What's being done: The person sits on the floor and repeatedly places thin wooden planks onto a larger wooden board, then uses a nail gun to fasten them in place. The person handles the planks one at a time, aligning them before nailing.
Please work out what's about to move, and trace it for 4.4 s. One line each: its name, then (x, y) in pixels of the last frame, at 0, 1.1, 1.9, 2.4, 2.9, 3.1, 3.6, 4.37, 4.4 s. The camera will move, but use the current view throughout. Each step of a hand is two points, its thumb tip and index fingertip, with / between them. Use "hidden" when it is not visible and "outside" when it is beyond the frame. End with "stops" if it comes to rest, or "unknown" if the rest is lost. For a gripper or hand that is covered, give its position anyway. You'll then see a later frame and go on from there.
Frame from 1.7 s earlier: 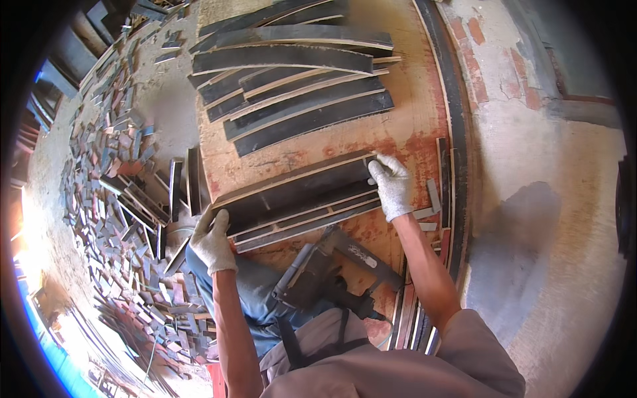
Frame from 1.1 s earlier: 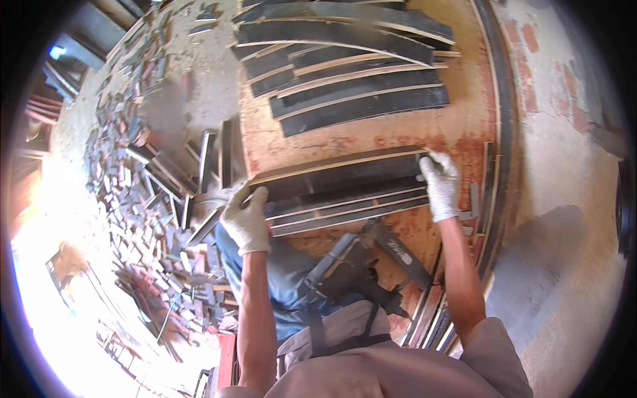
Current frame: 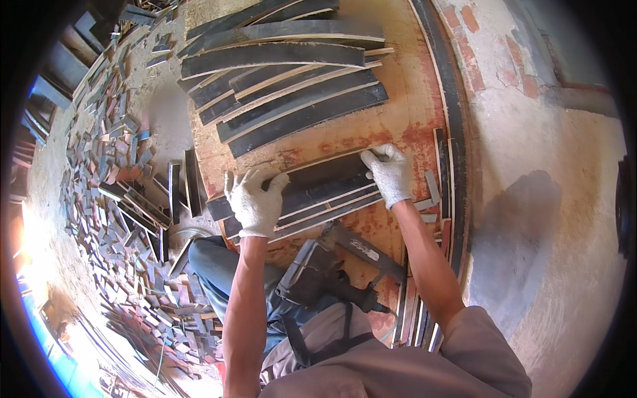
gray pneumatic nail gun: (318, 277) (431, 217) (426, 180) (406, 180) (380, 183) (384, 183) (394, 191) (387, 200) (386, 200)
pair of dark planks in an L shape: (304, 183) (296, 180) (297, 181) (295, 183) (291, 182) (290, 181) (299, 183) (325, 173) (324, 173)
left hand: (283, 176)/(276, 173) (281, 171)/(275, 170) (283, 171)/(276, 170) (282, 172)/(280, 173) (282, 170)/(279, 171) (283, 170)/(278, 169) (227, 184)/(235, 188) (273, 178)/(280, 180) (274, 178)/(280, 180)
right hand: (362, 151)/(366, 152) (417, 241)/(419, 261) (417, 206)/(411, 208) (399, 212)/(387, 199) (378, 214)/(368, 210) (381, 216)/(368, 207) (385, 219)/(371, 206) (378, 222)/(381, 237) (376, 224)/(380, 239)

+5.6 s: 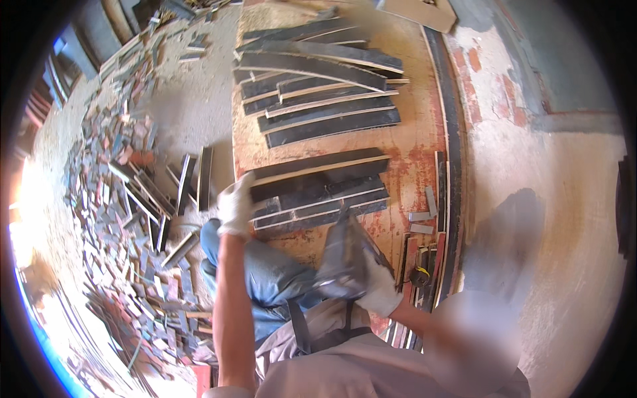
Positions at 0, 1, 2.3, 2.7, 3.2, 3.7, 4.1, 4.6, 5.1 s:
gray pneumatic nail gun: (346, 259) (322, 276) stops
thin dark plywood plank: (326, 110) (312, 113) (308, 164) (307, 165) (312, 163) (307, 164) (308, 176) stops
dark plank with two pale cross marks: (318, 197) (318, 197) (314, 194) (331, 186) (318, 173) (311, 174) (312, 185) stops
left hand: (247, 177)/(252, 177) (247, 133)/(230, 121) (236, 177)/(232, 173) (237, 176)/(229, 176) (231, 178)/(229, 177) (238, 183)/(231, 179) (240, 197)/(231, 190) (236, 199)/(229, 194) (237, 199)/(229, 195)
right hand: (345, 284)/(361, 245) (370, 121)/(382, 102) (359, 182)/(371, 165) (394, 161)/(391, 160) (380, 154)/(381, 149) (374, 155)/(373, 152) (374, 171)/(376, 164) stops

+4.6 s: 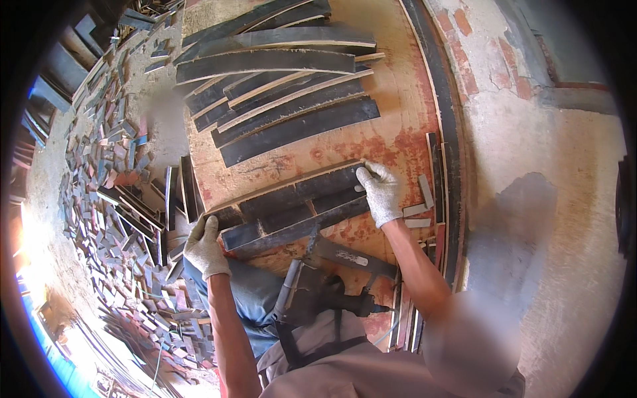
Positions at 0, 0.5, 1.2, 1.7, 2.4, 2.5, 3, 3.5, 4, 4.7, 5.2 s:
gray pneumatic nail gun: (311, 290) (311, 290) (311, 290) (311, 290) (311, 290) (311, 290) (308, 290) (415, 225) (413, 196) (392, 193) (373, 195)
thin dark plywood plank: (287, 183) (283, 184) (280, 186) (281, 185) (289, 184) (288, 183) (301, 179) stops
dark plank with two pale cross marks: (289, 196) (286, 198) (286, 198) (286, 199) (293, 195) (291, 194) (298, 191) (301, 188) stops
left hand: (211, 219)/(205, 214) (213, 219)/(205, 215) (216, 218)/(208, 214) (215, 221)/(207, 215) (303, 205)/(288, 182) (304, 198)/(288, 180) (297, 183)/(288, 183) stops
right hand: (360, 170)/(362, 160) (359, 168)/(362, 163) (359, 166)/(364, 163) (357, 167)/(364, 165) (354, 166)/(362, 168) (355, 164)/(361, 167) (317, 315)/(330, 267) (400, 255)/(394, 255) (400, 218)/(402, 228) (381, 223)/(376, 217) (365, 229)/(359, 222)

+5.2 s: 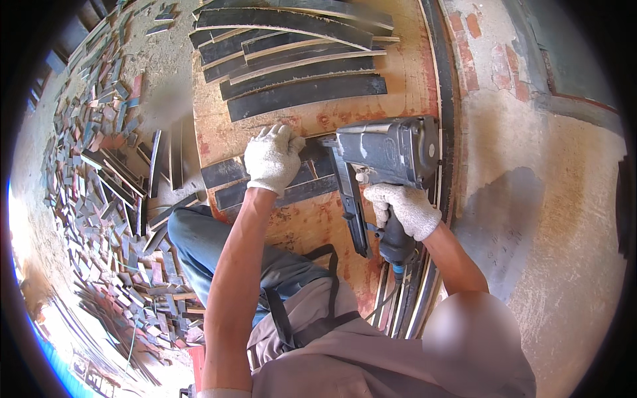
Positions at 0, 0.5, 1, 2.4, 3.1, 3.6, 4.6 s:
gray pneumatic nail gun: (380, 159) (385, 167) (381, 180) (344, 185) (336, 189) (322, 247) (296, 261)
thin dark plywood plank: (307, 138) (285, 142) (326, 143) (315, 134) (320, 134) (271, 147) hidden
dark plank with two pale cross marks: (304, 154) (286, 155) (317, 162) (298, 160) (295, 157) (276, 162) hidden
thin dark plywood plank: (307, 95) (307, 95) (307, 95) (307, 95) (307, 95) (307, 95) (288, 131)
left hand: (300, 141)/(292, 142) (210, 156)/(209, 172) (258, 159)/(264, 160) (275, 167)/(272, 158) (260, 153)/(268, 154) (191, 173)/(197, 167) (217, 148)/(204, 131)
right hand: (368, 194)/(362, 188) (370, 190)/(361, 186) (365, 207)/(362, 207) (333, 214)/(329, 210) (326, 220)/(325, 217) (323, 270)/(333, 226) (359, 127)/(361, 117)

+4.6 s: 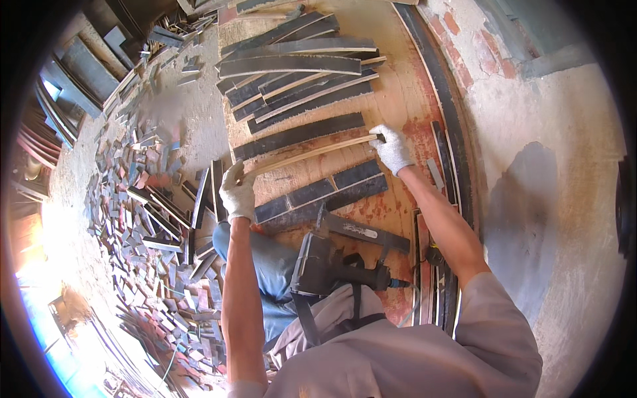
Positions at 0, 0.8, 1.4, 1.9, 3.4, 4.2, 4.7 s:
thin dark plywood plank: (310, 154) (308, 167) (310, 162) (306, 171) (310, 174) (316, 171) (315, 170)
dark plank with two pale cross marks: (317, 191) (315, 193) (312, 172) (309, 181) (313, 187) (318, 182) (317, 182)
left hand: (252, 174)/(240, 161) (243, 188)/(238, 189) (235, 190)/(234, 188) (247, 198)/(242, 195) (250, 205)/(243, 201) (305, 176)/(300, 176) (302, 175)/(298, 176)
right hand: (372, 143)/(371, 134) (374, 174)/(377, 167) (379, 147)/(379, 145) (374, 154)/(373, 153) (379, 159)/(382, 156) (376, 158)/(379, 158) (342, 283)/(345, 243)

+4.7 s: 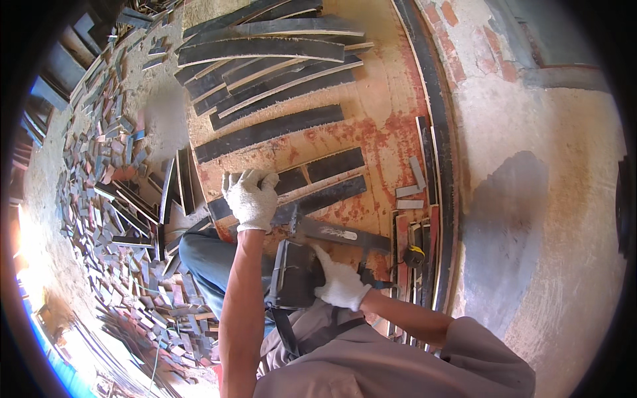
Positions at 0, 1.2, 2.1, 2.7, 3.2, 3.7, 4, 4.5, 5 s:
gray pneumatic nail gun: (302, 272) (412, 171) (372, 174) (353, 182) (364, 194) (360, 202) (355, 207) (340, 213) (319, 260)
thin dark plywood plank: (287, 170) (288, 168) (283, 170) (272, 173) (317, 165) (323, 162) (324, 159) (322, 158) (280, 170)
dark plank with two pale cross marks: (289, 181) (290, 179) (287, 180) (276, 184) (314, 184) (317, 183) (314, 180) (310, 177) (286, 186)
left hand: (272, 175)/(268, 176) (270, 174)/(271, 177) (273, 172)/(271, 176) (238, 173)/(220, 181) (262, 189)/(269, 189) (266, 187)/(273, 187) (265, 185)/(271, 184) (267, 185)/(274, 185) (213, 199)/(213, 195)
right hand: (318, 289)/(320, 246) (404, 196)/(391, 188) (369, 205)/(359, 199) (350, 209)/(346, 209) (361, 223)/(357, 227) (356, 228)/(357, 234) (351, 236)/(351, 234) (338, 241)/(342, 247) (325, 275)/(336, 232)

